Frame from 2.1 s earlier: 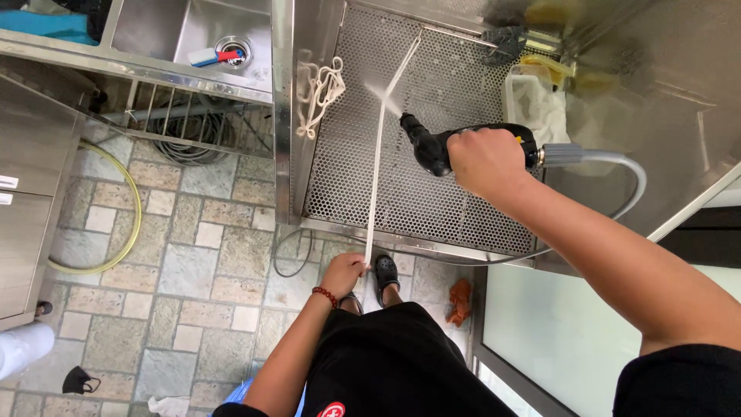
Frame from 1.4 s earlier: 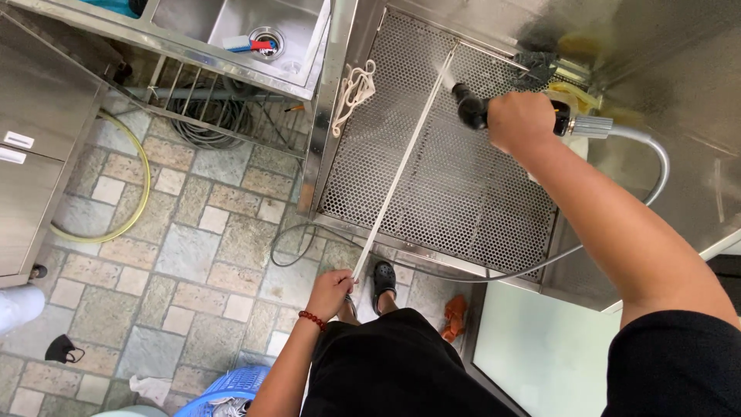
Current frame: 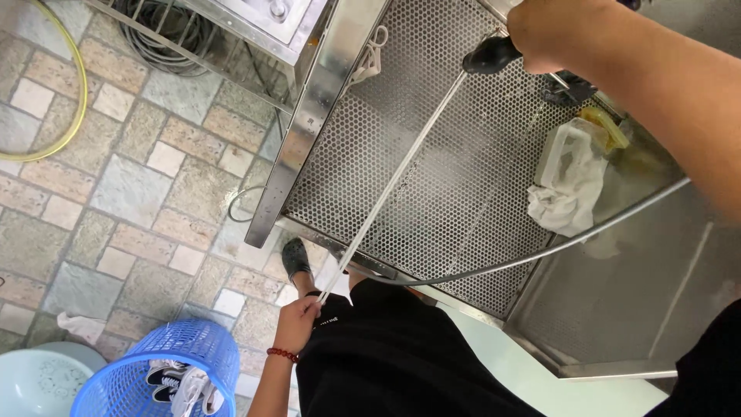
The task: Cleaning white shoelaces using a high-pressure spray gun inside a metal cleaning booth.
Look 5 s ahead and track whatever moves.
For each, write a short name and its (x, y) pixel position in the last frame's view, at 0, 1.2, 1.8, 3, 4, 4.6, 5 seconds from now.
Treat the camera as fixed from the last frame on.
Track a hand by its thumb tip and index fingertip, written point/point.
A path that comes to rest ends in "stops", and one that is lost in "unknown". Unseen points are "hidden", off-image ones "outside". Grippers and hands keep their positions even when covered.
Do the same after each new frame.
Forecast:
black and yellow spray gun: (512, 49) (512, 84) (507, 79) (507, 107) (520, 129) (468, 254) (444, 328)
left hand: (317, 304)/(320, 304) (324, 314)/(326, 314) (323, 315)/(325, 315) (321, 312)/(323, 311) (319, 312)/(320, 315) stops
right hand: (554, 50)/(547, 43) (550, 94)/(542, 90) (547, 84)/(541, 77) (553, 96)/(548, 97) (555, 133)/(548, 131) (501, 264)/(500, 261) (475, 338)/(475, 332)

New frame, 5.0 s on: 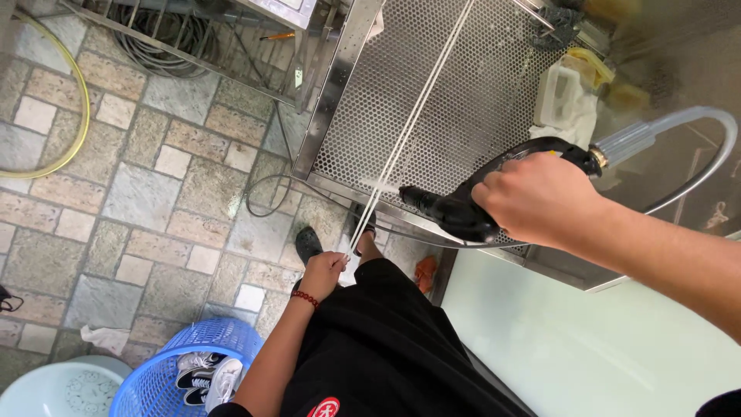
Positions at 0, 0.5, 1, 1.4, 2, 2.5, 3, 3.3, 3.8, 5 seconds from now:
black and yellow spray gun: (475, 208) (549, 125) (476, 129) (454, 141) (454, 141) (454, 141) hidden hidden hidden hidden
white shoelace: (411, 124) (442, 108) outside (601, 28) (624, 80) (244, 308) hidden hidden hidden hidden
left hand: (345, 260)/(344, 263) (333, 242)/(336, 242) (365, 197)/(366, 198) (392, 220)/(394, 219) (355, 211)/(355, 193) (163, 304)/(170, 300) outside outside outside outside
right hand: (504, 208)/(504, 202) (568, 157)/(569, 137) (462, 148)/(485, 115) (415, 97)/(408, 99) (406, 233)/(404, 236) (391, 185)/(379, 201) outside outside outside outside

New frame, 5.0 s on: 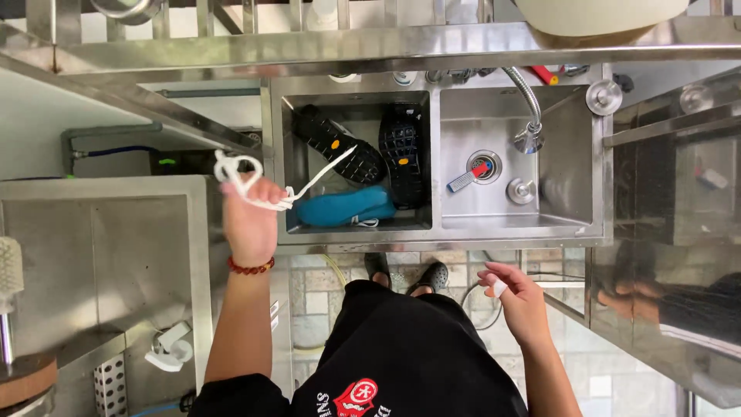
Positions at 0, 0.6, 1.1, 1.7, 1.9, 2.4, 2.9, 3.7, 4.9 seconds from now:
white shoelace: (261, 191) (429, 133) (451, 128) (469, 143) stops
grey sneaker with white star and black sole: (339, 146) (339, 146) (339, 146) (339, 146) (339, 146) (349, 137) (368, 134) (367, 139) (443, 145)
small white bandage: (498, 288) (522, 293) (519, 296) (512, 294) (519, 293) (534, 328) (541, 340) (533, 325) (534, 340)
left hand: (239, 183)/(258, 192) (366, 191)/(361, 190) (372, 189)/(368, 189) (357, 176)/(350, 177) (331, 165)/(329, 174) (366, 164)/(344, 164) (377, 144)/(339, 137) (369, 165)/(332, 147) (385, 148)/(426, 159)
right hand: (492, 275)/(487, 264) (518, 282)/(511, 273) (516, 288)/(510, 278) (509, 286)/(503, 285) (518, 283)/(509, 280) (535, 321)/(522, 315) (540, 336)/(528, 325) (533, 317)/(522, 311) (532, 330)/(521, 322)

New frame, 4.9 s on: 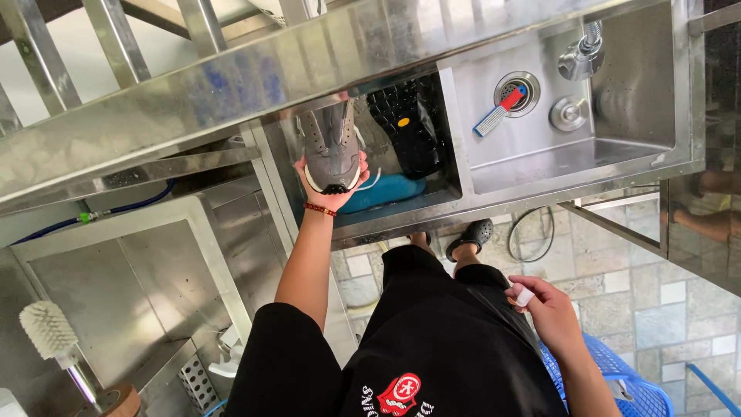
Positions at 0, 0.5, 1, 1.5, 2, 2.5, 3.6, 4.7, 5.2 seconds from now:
grey sneaker with white star and black sole: (329, 141) (324, 142) (316, 133) (338, 166) stops
small white bandage: (523, 297) (510, 294) (508, 303) (558, 322) outside outside outside outside outside
left hand: (301, 151)/(350, 143) (296, 152)/(341, 145) (332, 139)/(288, 145) (294, 147)/(295, 151) (569, 129)/(569, 92) outside outside outside outside
right hand: (517, 287)/(510, 279) (505, 286)/(499, 276) (505, 296)/(499, 285) (566, 314)/(558, 311) outside outside outside unknown

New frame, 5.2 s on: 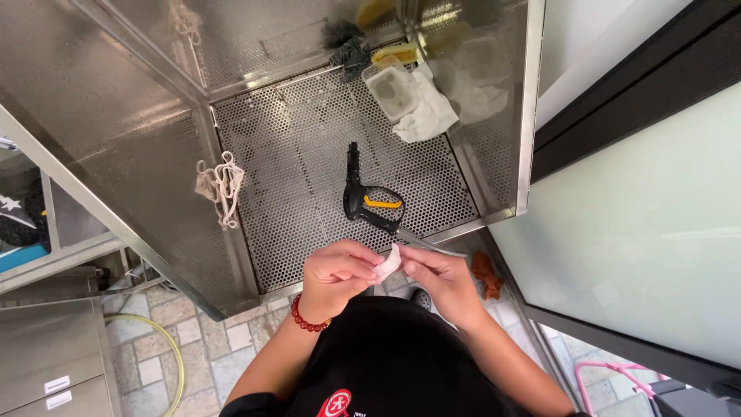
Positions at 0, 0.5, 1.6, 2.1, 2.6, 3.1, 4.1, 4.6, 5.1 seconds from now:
white shoelace: (229, 186) (229, 186) (229, 186) (229, 186) (229, 186) (229, 186) (229, 186) (227, 130) (251, 106)
left hand: (369, 280)/(371, 274) (383, 277)/(380, 270) (301, 357)/(296, 363) (238, 385)/(234, 389) (264, 352)/(270, 335) (368, 313)/(403, 280) (257, 178)/(245, 164) (267, 157)/(263, 159) (265, 149)/(273, 146)
right hand: (412, 263)/(400, 256) (395, 266)/(393, 257) (365, 359)/(364, 357) (491, 320)/(496, 318) (406, 279)/(421, 273) (365, 313)/(380, 294) (356, 184)/(358, 160) (330, 173)/(330, 164) (288, 143)/(281, 138)

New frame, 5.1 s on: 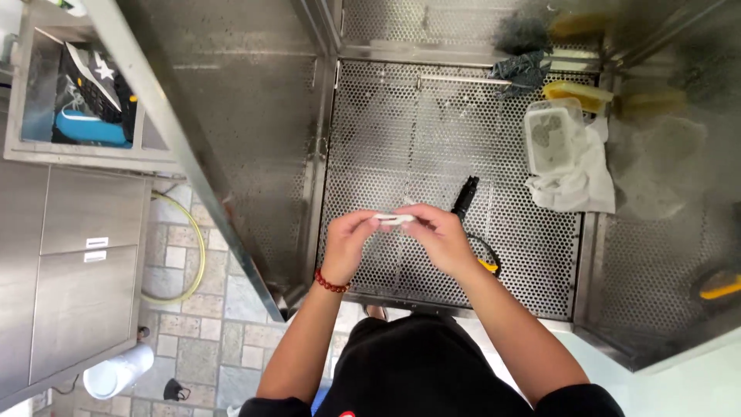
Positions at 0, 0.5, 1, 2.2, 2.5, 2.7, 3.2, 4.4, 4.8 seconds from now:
white shoelace: (394, 219) (349, 351) outside (259, 395) (247, 411) outside (279, 389) (387, 248) (361, 43)
left hand: (375, 222)/(385, 220) (306, 218)/(312, 231) (358, 253)/(351, 253) (207, 99)/(209, 120) (153, 87)/(150, 98) (106, 68)/(102, 81) (112, 66)/(106, 77) (272, 155)/(265, 152) (270, 79)/(274, 79)
right hand: (403, 228)/(397, 214) (451, 223)/(439, 218) (365, 251)/(360, 218) (396, 202)/(396, 221) (420, 203)/(420, 222) (428, 199)/(426, 217) (452, 199)/(447, 206) (493, 168)/(486, 158) (434, 43)/(429, 33)

